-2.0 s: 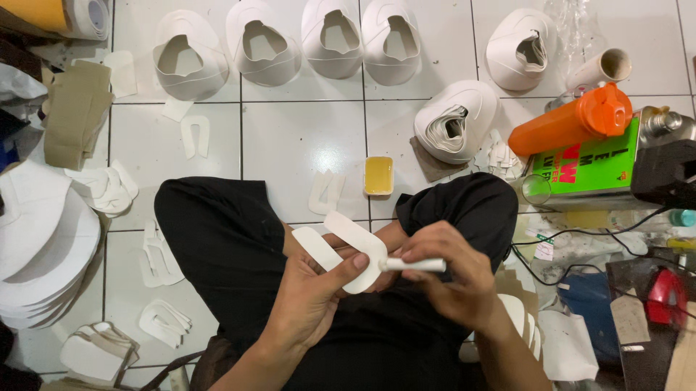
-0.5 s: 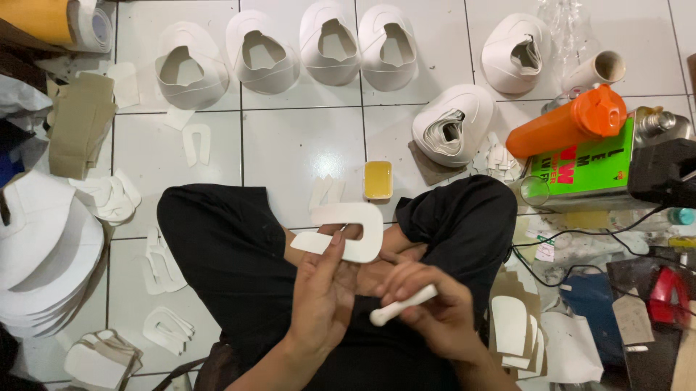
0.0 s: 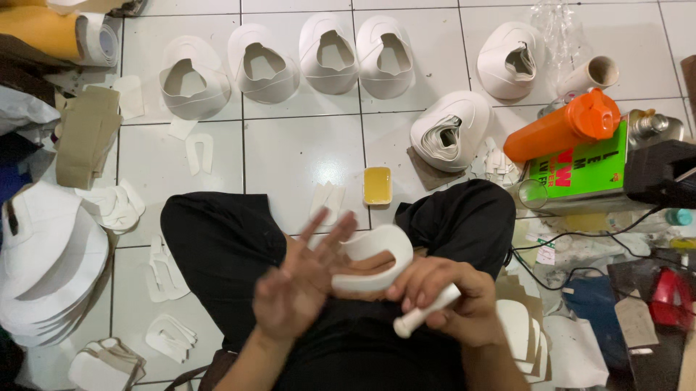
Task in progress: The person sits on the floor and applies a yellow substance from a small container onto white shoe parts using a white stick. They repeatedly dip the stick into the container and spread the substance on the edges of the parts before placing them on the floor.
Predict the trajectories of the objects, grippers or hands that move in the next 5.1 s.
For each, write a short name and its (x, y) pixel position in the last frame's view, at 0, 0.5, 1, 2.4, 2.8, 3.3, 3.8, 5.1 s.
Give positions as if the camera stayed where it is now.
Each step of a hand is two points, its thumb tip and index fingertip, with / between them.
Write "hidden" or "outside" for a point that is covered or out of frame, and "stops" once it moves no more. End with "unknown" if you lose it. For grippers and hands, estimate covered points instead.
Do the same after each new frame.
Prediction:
white glue applicator stick: (427, 311) (408, 256) (381, 240) (388, 184) (388, 184) (395, 199) (417, 216) (402, 255)
white U-shaped shoe part: (375, 261) (348, 261) (326, 231) (323, 250) (327, 250) (329, 252) (349, 274) (353, 278)
left hand: (289, 275)/(326, 213) (343, 269)/(355, 250) (332, 237)/(334, 227) (334, 254)/(328, 241) (337, 247)/(334, 242) (343, 247)/(338, 245) (360, 268)/(357, 266) (362, 266)/(359, 257)
right hand: (433, 319)/(422, 305) (406, 263)/(399, 259) (385, 237)/(374, 236) (383, 186)/(384, 180) (383, 186)/(385, 180) (389, 200)/(398, 203) (417, 222)/(415, 208) (403, 259)/(396, 253)

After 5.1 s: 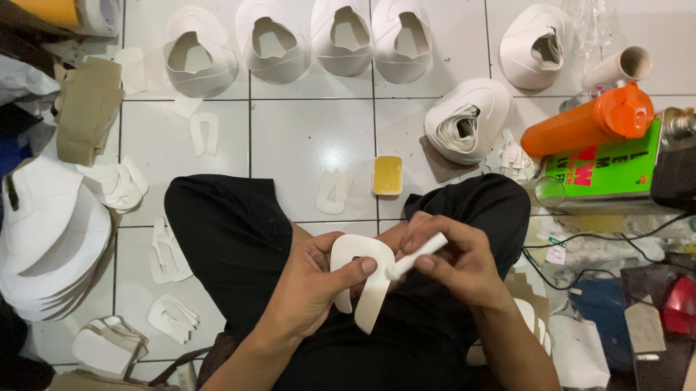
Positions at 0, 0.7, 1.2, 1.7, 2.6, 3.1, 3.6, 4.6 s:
white glue applicator stick: (418, 255) (426, 252) (433, 296) (402, 316) (407, 263) (405, 300) (433, 280) (421, 270)
white U-shaped shoe part: (362, 275) (361, 273) (355, 257) (355, 256) (356, 255) (347, 247) (348, 243) (357, 243)
left hand: (373, 263)/(370, 253) (369, 258)/(366, 253) (356, 239)/(352, 229) (368, 271)/(370, 255) (368, 268)/(370, 249) (357, 255)/(357, 238) (360, 254)/(360, 236) (367, 258)/(371, 235)
right hand: (419, 260)/(411, 253) (425, 255)/(419, 247) (437, 303)/(425, 292) (403, 325)/(391, 314) (403, 270)/(398, 259) (396, 307)/(395, 298) (426, 284)/(423, 274) (411, 278)/(410, 266)

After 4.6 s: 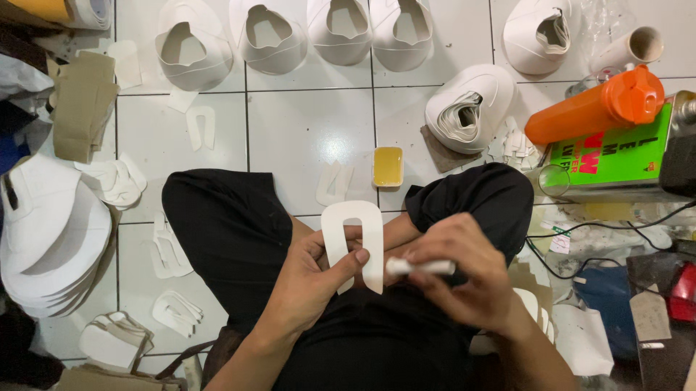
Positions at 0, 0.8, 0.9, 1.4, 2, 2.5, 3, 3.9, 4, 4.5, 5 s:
white glue applicator stick: (421, 266) (433, 238) (431, 236) (432, 196) (394, 167) (402, 174) (411, 176) (431, 231) (430, 234) stops
white U-shaped shoe part: (353, 242) (263, 143) (251, 130) (239, 113) (240, 119) stops
white U-shaped shoe part: (334, 185) (334, 185) (334, 185) (334, 185) (334, 185) (318, 183) (298, 193) (370, 264) (373, 270) (382, 278) (386, 279)
left hand: (367, 254)/(371, 231) (272, 148)/(269, 141) (260, 134)/(256, 124) (251, 135)/(225, 128) (324, 193)/(316, 185) (308, 181)/(313, 177) (290, 188)/(290, 171) (381, 243)/(379, 230) (388, 248)/(384, 236) (388, 257)/(392, 247) (391, 255)/(396, 247)
right hand: (410, 275)/(410, 263) (430, 241)/(427, 233) (429, 239)/(427, 231) (429, 198)/(429, 190) (391, 171)/(392, 163) (396, 176)/(403, 172) (402, 176)/(412, 182) (436, 234)/(434, 217) (430, 239)/(431, 219) stops

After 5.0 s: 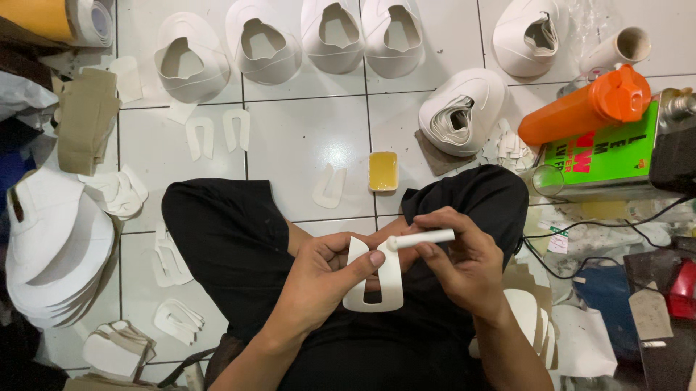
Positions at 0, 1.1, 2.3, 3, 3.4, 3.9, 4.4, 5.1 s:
white glue applicator stick: (421, 238) (403, 292) (418, 252) (426, 258) (420, 257) (423, 266) (420, 264) (416, 268)
white U-shaped shoe part: (374, 277) (366, 250) (368, 266) (367, 265) (362, 259) (357, 251) (355, 248) (348, 249)
left hand: (382, 255)/(387, 247) (366, 231)/(376, 224) (378, 260)/(377, 254) (383, 280)/(390, 268) (377, 269)/(383, 258) (371, 263)/(373, 249) (371, 258)/(374, 239) (368, 252)/(364, 233)
right hand: (419, 243)/(420, 222) (403, 296)/(393, 277) (415, 257)/(410, 245) (421, 264)/(417, 252) (416, 263)/(415, 252) (419, 276)/(417, 262) (415, 273)/(414, 260) (413, 273)/(410, 264)

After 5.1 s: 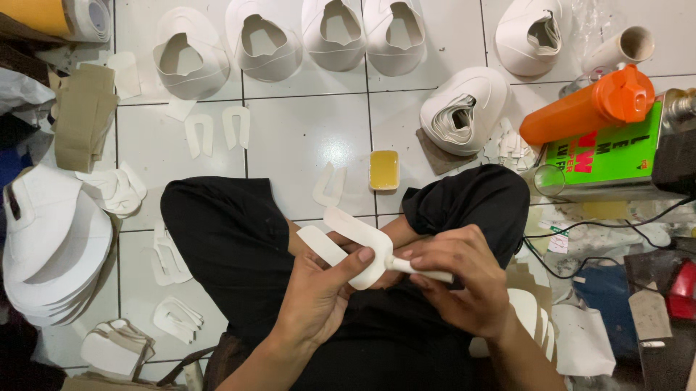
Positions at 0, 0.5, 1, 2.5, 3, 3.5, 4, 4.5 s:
white glue applicator stick: (419, 269) (426, 254) (420, 255) (414, 286) (414, 165) (389, 170) (400, 181) (402, 183)
white U-shaped shoe part: (350, 250) (355, 256) (360, 257) (372, 278) (335, 235) (337, 240) (337, 241) (335, 246)
left hand: (370, 253)/(365, 233) (378, 264)/(373, 245) (383, 265)/(386, 245) (363, 287)/(388, 274) (340, 245)/(341, 229) (346, 240)/(339, 246) (355, 235)/(347, 240) (353, 237)/(347, 242)
right hand: (415, 274)/(413, 266) (422, 259)/(423, 248) (415, 259)/(415, 250) (413, 296)/(407, 289) (409, 168)/(410, 157) (383, 172)/(385, 167) (392, 182)/(396, 180) (395, 182)/(406, 185)

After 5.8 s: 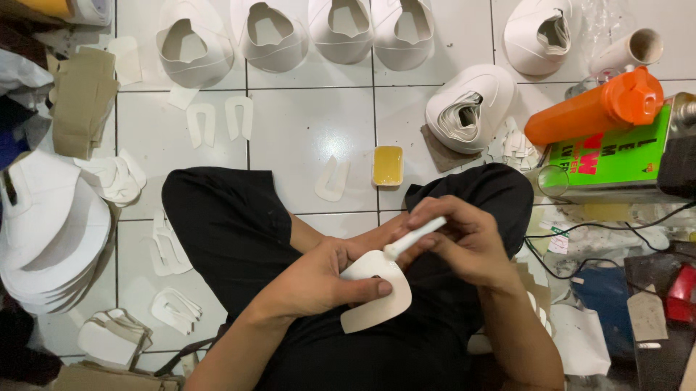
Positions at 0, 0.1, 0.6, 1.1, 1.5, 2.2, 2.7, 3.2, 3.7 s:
white glue applicator stick: (415, 237) (406, 238) (431, 259) (434, 261) (423, 248) (446, 254) (433, 253) (437, 242) (429, 256)
white U-shaped shoe part: (376, 289) (378, 288) (370, 281) (371, 285) (379, 282) (374, 273) (372, 265) (373, 266) (369, 255)
left hand: (386, 281)/(386, 273) (390, 281)/(389, 273) (383, 277)/(385, 280) (384, 282)/(387, 280) (393, 276)/(398, 270) (389, 263)/(389, 257) (382, 250)/(380, 240) (384, 251)/(381, 244) (375, 240)/(374, 234)
right hand: (420, 239)/(412, 224) (407, 241)/(401, 228) (437, 263)/(430, 249) (442, 261)/(433, 250) (428, 252)/(421, 238) (453, 262)/(448, 245) (431, 258)/(434, 244) (433, 246)/(437, 235) (425, 262)/(426, 250)

